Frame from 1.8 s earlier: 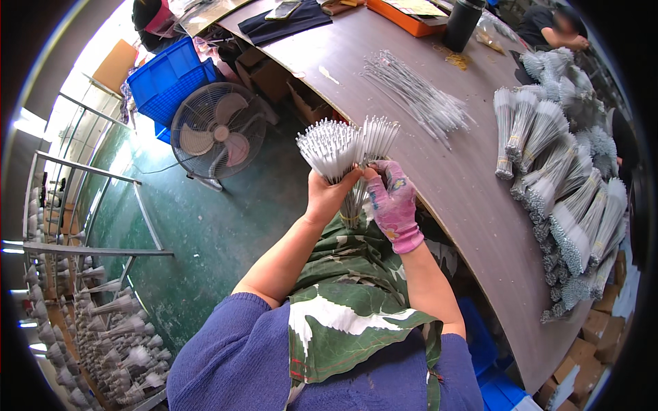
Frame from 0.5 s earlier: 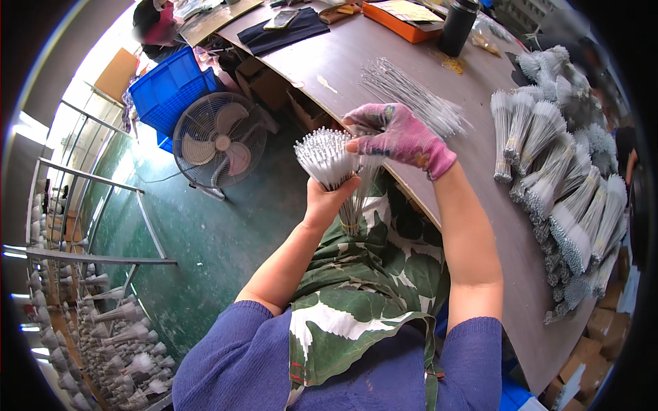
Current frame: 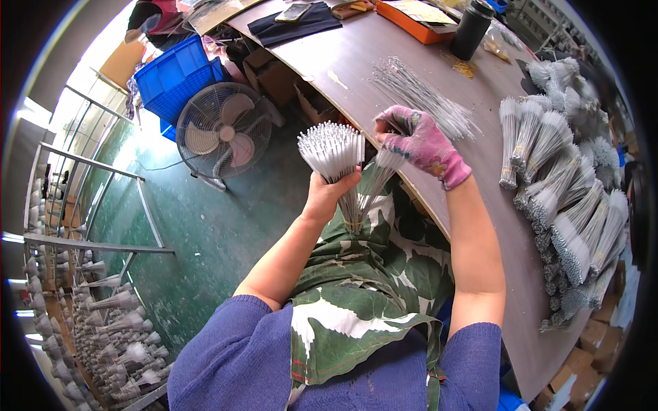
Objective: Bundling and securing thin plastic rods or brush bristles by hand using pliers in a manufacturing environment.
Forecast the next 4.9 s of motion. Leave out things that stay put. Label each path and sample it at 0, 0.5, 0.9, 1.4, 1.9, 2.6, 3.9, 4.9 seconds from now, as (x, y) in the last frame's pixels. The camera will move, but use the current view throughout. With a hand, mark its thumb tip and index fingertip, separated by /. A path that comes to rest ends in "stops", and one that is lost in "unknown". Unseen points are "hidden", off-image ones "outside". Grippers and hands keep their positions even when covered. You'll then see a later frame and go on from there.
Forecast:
small blue-handled pliers: (395, 127) (389, 129) (386, 127) (392, 130) (413, 139) (383, 129) (402, 133) (396, 140)
left hand: (357, 175)/(353, 162) (357, 176)/(353, 160) (362, 177)/(357, 165) (362, 177)/(356, 166) (353, 177)/(348, 163) (365, 190)/(362, 165) (350, 183)/(349, 170) (355, 188)/(355, 174)
right hand: (381, 139)/(374, 128) (374, 144)/(373, 131) (370, 144)/(369, 129) (376, 143)/(364, 119) (404, 155)/(397, 140) (366, 150)/(370, 134) (386, 148)/(383, 140) (377, 156)/(376, 144)

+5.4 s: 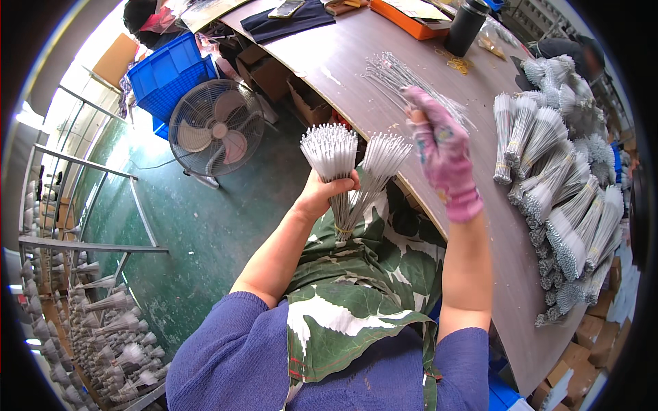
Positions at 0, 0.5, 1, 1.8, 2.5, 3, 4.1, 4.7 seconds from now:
small blue-handled pliers: (378, 163) (367, 189) (366, 189) (388, 147) (386, 127) (387, 125) (401, 133) (383, 129)
left hand: (351, 184)/(352, 172) (349, 187)/(352, 172) (350, 190)/(354, 173) (355, 191)/(359, 171) (355, 181)/(353, 166) (357, 183)/(354, 171) (358, 174)/(356, 160) (366, 178)/(368, 152)
right hand: (412, 111)/(409, 94) (368, 172)/(358, 181) (368, 169)/(356, 181) (379, 132)/(385, 118) (379, 150)/(374, 139) (377, 147)/(375, 136) (387, 151)/(384, 139) (372, 145)/(382, 129)

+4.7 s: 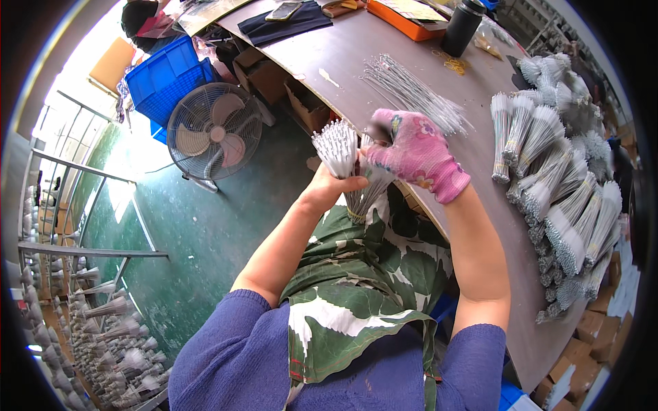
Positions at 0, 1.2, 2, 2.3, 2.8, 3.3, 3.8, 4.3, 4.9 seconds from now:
bundle of thin white wire brushes: (353, 167) (361, 171) (368, 168) (366, 163) (362, 165) stops
small blue-handled pliers: (382, 132) (403, 127) hidden hidden (376, 183) (371, 180) (386, 160) (403, 138) (411, 139)
left hand: (366, 180)/(367, 154) (361, 172)/(359, 159) (367, 171)/(366, 168) (365, 172)/(365, 167) (366, 181)/(368, 171) (362, 182)/(364, 170) (365, 176)/(365, 168) (373, 175)/(367, 163) (366, 170)/(358, 162)
right hand: (372, 148)/(381, 132) (387, 142)/(376, 122) (399, 129)/(390, 118) (375, 187)/(361, 194) (381, 167)/(368, 174) (375, 164)/(366, 175) (398, 164)/(379, 173) (393, 149)/(392, 121) (405, 148)/(406, 132)

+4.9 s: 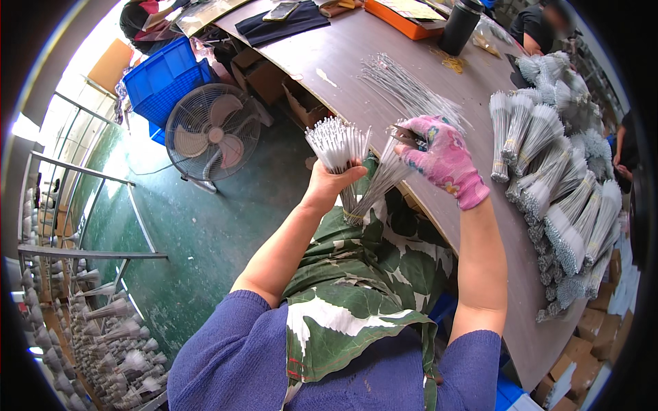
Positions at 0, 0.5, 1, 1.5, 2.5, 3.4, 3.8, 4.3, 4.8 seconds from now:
small blue-handled pliers: (409, 139) (399, 131) (388, 124) (392, 123) (388, 124) (382, 123) (374, 124) (378, 117) (383, 121)
left hand: (364, 170)/(356, 162) (375, 182)/(369, 167) (354, 170)/(353, 155) (358, 166)/(357, 155) (355, 173)/(355, 154) (355, 172)/(355, 158) (358, 163)/(357, 151) (358, 162)/(361, 160) (361, 169)/(357, 155)
right hand: (403, 147)/(404, 131) (352, 108)/(355, 108) (370, 136)/(370, 127) (379, 136)/(372, 121) (375, 142)/(373, 129) (375, 142)/(370, 129) (366, 141)/(362, 127) (368, 138)/(362, 120) (371, 135)/(364, 126)

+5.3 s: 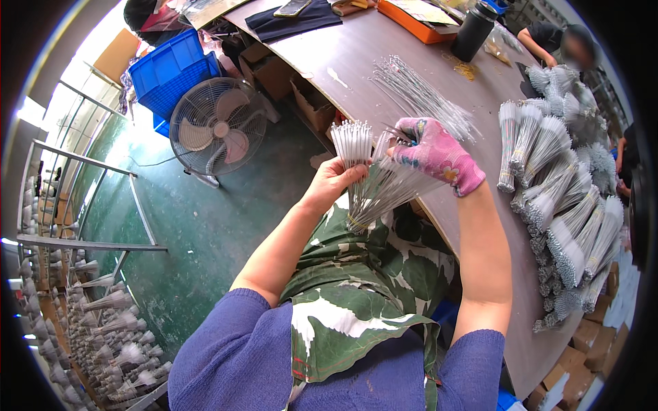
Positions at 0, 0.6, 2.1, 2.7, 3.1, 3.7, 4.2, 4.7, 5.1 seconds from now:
small blue-handled pliers: (404, 136) (381, 137) (389, 137) (397, 139) (394, 139) (387, 191) (383, 191) stops
left hand: (361, 168)/(369, 162) (366, 175)/(366, 168) (363, 177)/(360, 170) (354, 173)/(355, 170) (365, 175)/(366, 170) (368, 178)/(367, 175) (368, 177)/(368, 174) (367, 178)/(367, 175) (365, 182)/(368, 176)
right hand: (393, 152)/(397, 144) (371, 150)/(372, 135) (377, 148)/(385, 139) (387, 153)/(384, 137) (383, 154)/(374, 132) (397, 167)/(372, 189) (385, 176)/(375, 197) (382, 172)/(374, 194) (382, 175)/(371, 193)

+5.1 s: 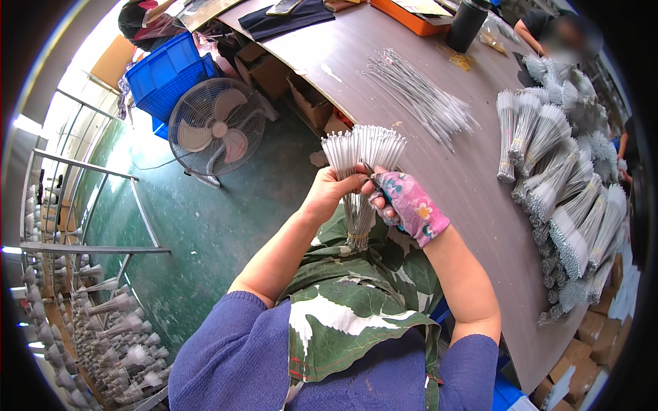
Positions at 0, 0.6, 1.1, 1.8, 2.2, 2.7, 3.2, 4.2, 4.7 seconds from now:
bundle of thin white wire brushes: (360, 171) (361, 170) (362, 168) (365, 175) (366, 175) (361, 176) (364, 176) (367, 174) (384, 175)
small blue-handled pliers: (377, 185) (378, 185) (379, 181) (405, 143) (409, 136) (389, 142) (409, 144) (388, 129) (455, 168)
left hand: (362, 176)/(364, 170) (363, 178)/(368, 171) (364, 178)/(369, 171) (364, 179)/(368, 173) (363, 177)/(364, 174) (364, 181)/(364, 174) (362, 179)/(364, 174) (366, 177)/(371, 174) (371, 162)/(380, 160)
right hand: (378, 168)/(368, 187) (372, 163)/(365, 181) (380, 159)/(366, 179) (386, 158)/(400, 136) (391, 140)/(396, 131) (376, 148)/(375, 142) (393, 151)/(387, 154) (380, 126)/(376, 122) (425, 165)/(440, 168)

